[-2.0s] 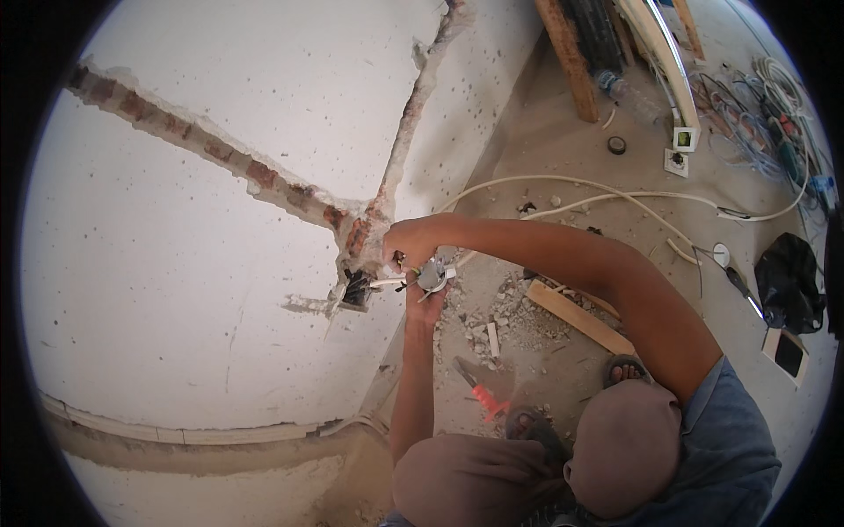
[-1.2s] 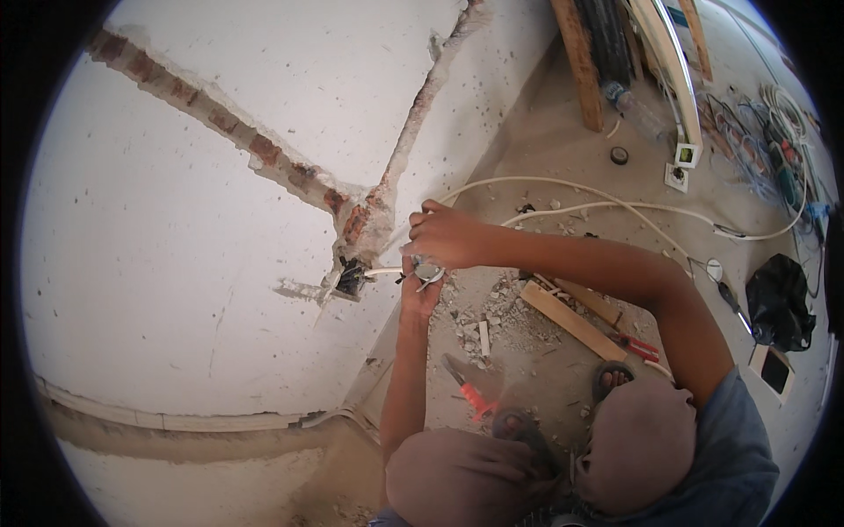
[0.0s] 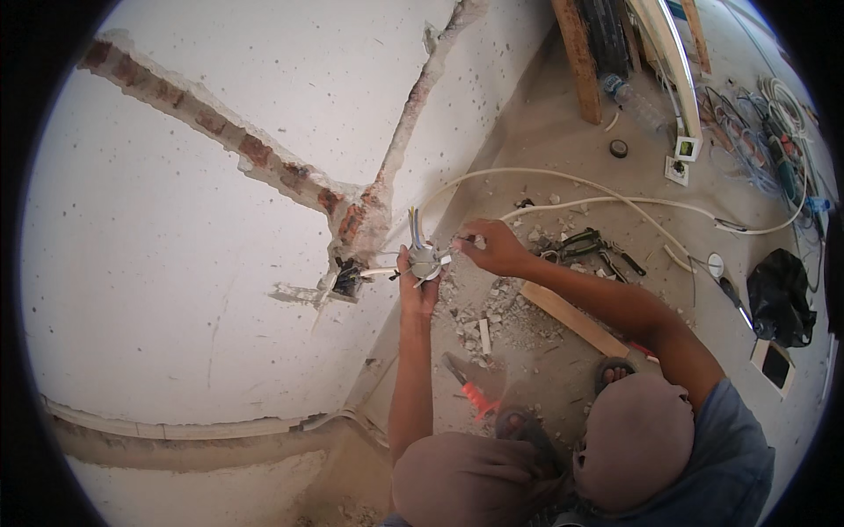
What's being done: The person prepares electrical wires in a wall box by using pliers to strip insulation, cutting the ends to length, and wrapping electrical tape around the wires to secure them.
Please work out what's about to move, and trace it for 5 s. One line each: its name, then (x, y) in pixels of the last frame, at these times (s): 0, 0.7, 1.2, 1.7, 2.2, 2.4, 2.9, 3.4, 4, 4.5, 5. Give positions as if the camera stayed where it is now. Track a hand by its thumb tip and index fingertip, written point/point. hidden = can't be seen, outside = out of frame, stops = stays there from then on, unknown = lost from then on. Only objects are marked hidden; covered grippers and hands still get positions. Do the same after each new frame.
left hand: (399, 246)/(421, 242) (397, 252)/(421, 246) (398, 250)/(420, 242) (407, 246)/(426, 240) (400, 246)/(417, 239) (407, 249)/(423, 244) (393, 253)/(414, 240) (395, 248)/(420, 240) (392, 254)/(415, 242) (425, 273)/(425, 269) (448, 279)/(448, 264)
right hand: (457, 243)/(459, 241) (454, 248)/(447, 230) (406, 233)/(424, 232) (429, 214)/(444, 206) (422, 224)/(432, 219) (430, 231)/(440, 224) (408, 265)/(405, 256) (491, 226)/(477, 214) (443, 267)/(433, 259) (572, 274)/(568, 259) (433, 259)/(436, 251)

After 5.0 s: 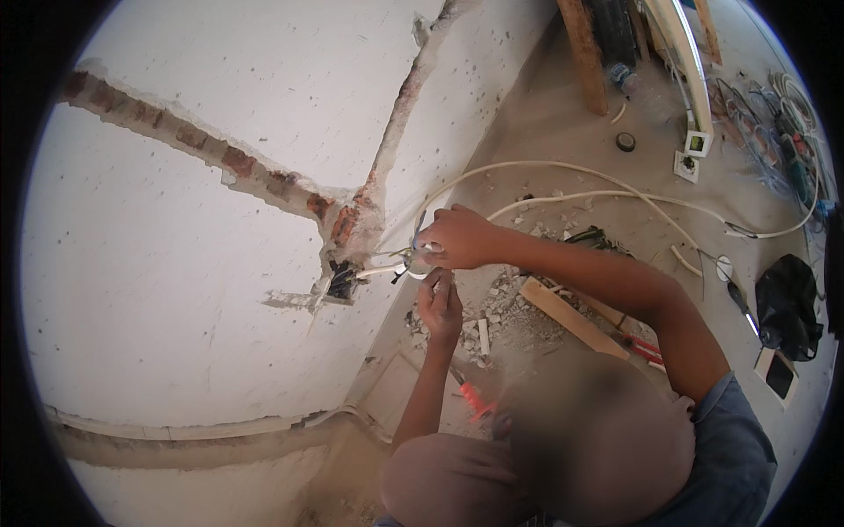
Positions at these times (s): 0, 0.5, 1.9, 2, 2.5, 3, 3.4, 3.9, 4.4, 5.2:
round junction box with wires: (417, 265) (411, 261) (415, 260) (415, 260) (422, 249) (420, 248) (419, 249) (417, 258) (412, 252) (416, 251)
black and green combination pliers: (582, 237) (582, 237) (570, 230) (543, 233) (487, 237) (451, 224) (446, 229) (444, 224) (450, 225) (469, 194)
left hand: (446, 280)/(446, 265) (433, 276)/(435, 262) (425, 246)/(432, 246) (427, 246)/(431, 243) (432, 240)/(445, 240) (426, 234)/(438, 235) (426, 235)/(438, 241) (451, 222)/(441, 241) (452, 222)/(438, 244) (410, 282)/(410, 277)
right hand: (429, 261)/(433, 252) (400, 255)/(395, 248) (582, 247)/(580, 255) (565, 248)/(562, 256) (512, 252)/(513, 258) (490, 226)/(479, 210) (487, 229)/(476, 215) (471, 219)/(479, 203) (470, 229)/(486, 219) (505, 211)/(498, 192)

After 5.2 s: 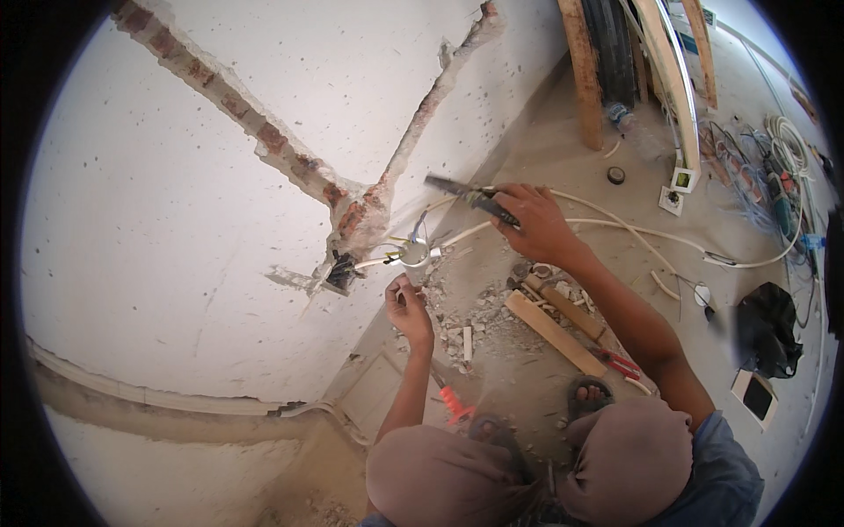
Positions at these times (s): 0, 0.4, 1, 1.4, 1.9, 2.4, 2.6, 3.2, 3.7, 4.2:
black and green combination pliers: (472, 196) (434, 203) (421, 232) (452, 242) (449, 251) (448, 248) (452, 246) (467, 225) (476, 218) (458, 233)
left hand: (405, 279)/(405, 276) (405, 266)/(379, 255) (405, 257)/(393, 259) (380, 258)/(388, 265) (405, 256)/(401, 246) (408, 252)/(410, 253) (411, 249)/(412, 252) (409, 248)/(412, 251) (403, 251)/(415, 258) (412, 248)/(414, 253)
right hand: (500, 219)/(496, 202) (473, 200)/(461, 197) (460, 234)/(449, 227) (496, 257)/(477, 240) (493, 269)/(479, 252) (472, 268)/(469, 254) (466, 272)/(468, 268) (495, 246)/(492, 230) (497, 232)/(500, 230) (478, 252)/(477, 240)

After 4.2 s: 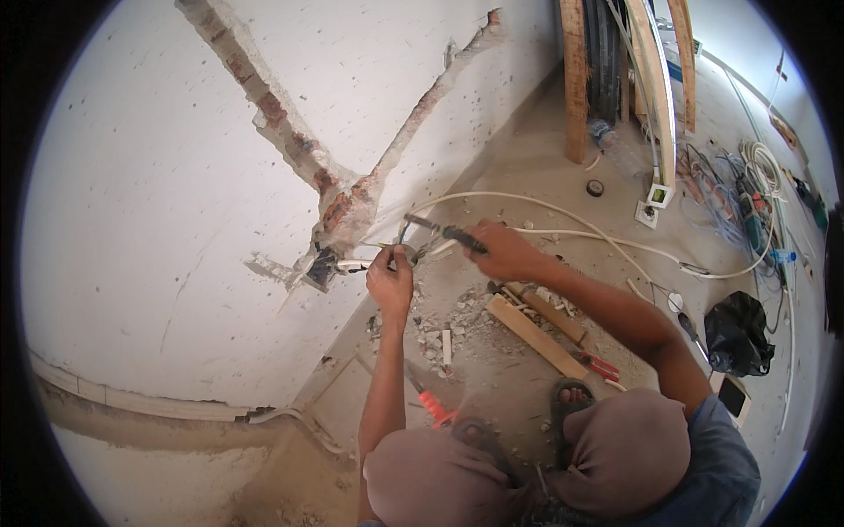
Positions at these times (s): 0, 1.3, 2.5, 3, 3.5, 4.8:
black and green combination pliers: (448, 232) (418, 241) (453, 213) (415, 219) (434, 203) (419, 196)
left hand: (399, 245)/(399, 251) (424, 244)/(402, 252) (399, 259)/(398, 252) (400, 260)/(397, 253) (403, 269)/(401, 274) (396, 227)/(403, 228)
right hand: (468, 252)/(466, 240) (437, 247)/(451, 242) (475, 235)/(477, 225) (455, 203)/(446, 199) (459, 211)/(465, 197) (446, 209)/(446, 199)

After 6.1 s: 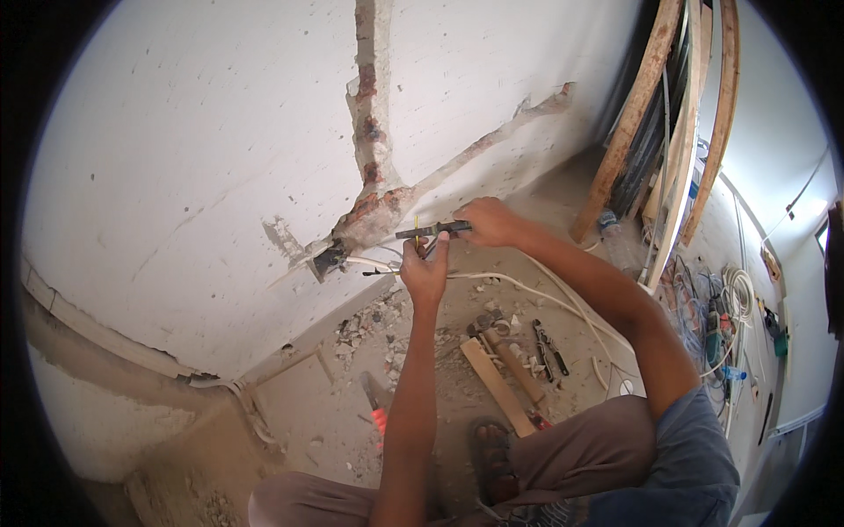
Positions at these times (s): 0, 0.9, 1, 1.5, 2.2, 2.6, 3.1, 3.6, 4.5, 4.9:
round junction box with wires: (421, 262) (419, 268) (408, 269) (404, 278) (410, 269) (408, 272) (416, 270) (411, 270) stops
black and green combination pliers: (438, 229) (484, 189) (508, 203) (560, 327) (564, 340) stops
left hand: (442, 234)/(424, 245) (431, 242)/(420, 257) (420, 253)/(403, 241) (393, 305)/(388, 297) (408, 265)/(403, 256) (407, 273)/(412, 262) (424, 281)/(417, 261) (425, 282)/(416, 270) (422, 281)/(418, 275) (421, 282)/(417, 277)
right hand: (458, 236)/(462, 225) (479, 205)/(490, 211) (510, 218)/(515, 220) (555, 334)/(564, 322) (453, 273)/(449, 271) (429, 264)/(428, 265) (427, 256)/(430, 255) (425, 259)/(429, 256) (448, 273)/(426, 270) (444, 269)/(433, 268)

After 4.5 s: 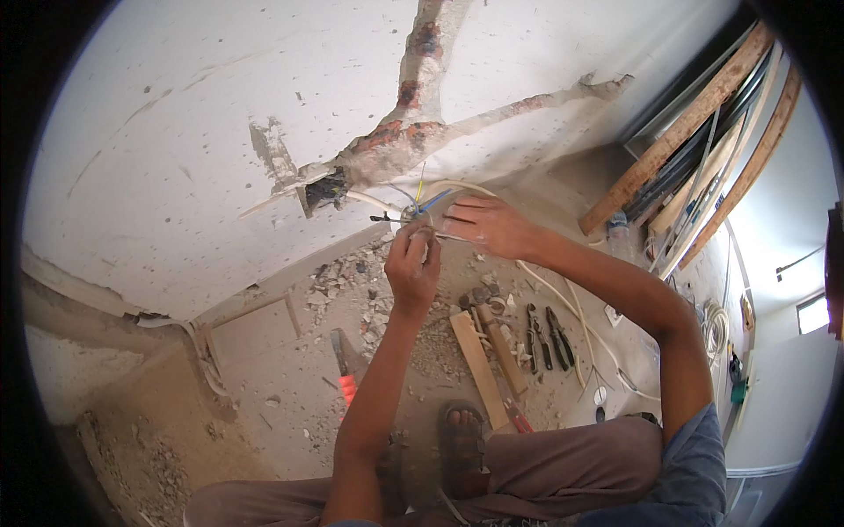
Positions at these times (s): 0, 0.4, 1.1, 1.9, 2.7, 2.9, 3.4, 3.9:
right hand: (465, 237)/(441, 227) (463, 232)/(451, 227) (453, 226)/(453, 219) (467, 229)/(439, 219) (434, 176)/(422, 168) (445, 184)/(433, 173) (433, 192)/(417, 190) (456, 222)/(450, 216)

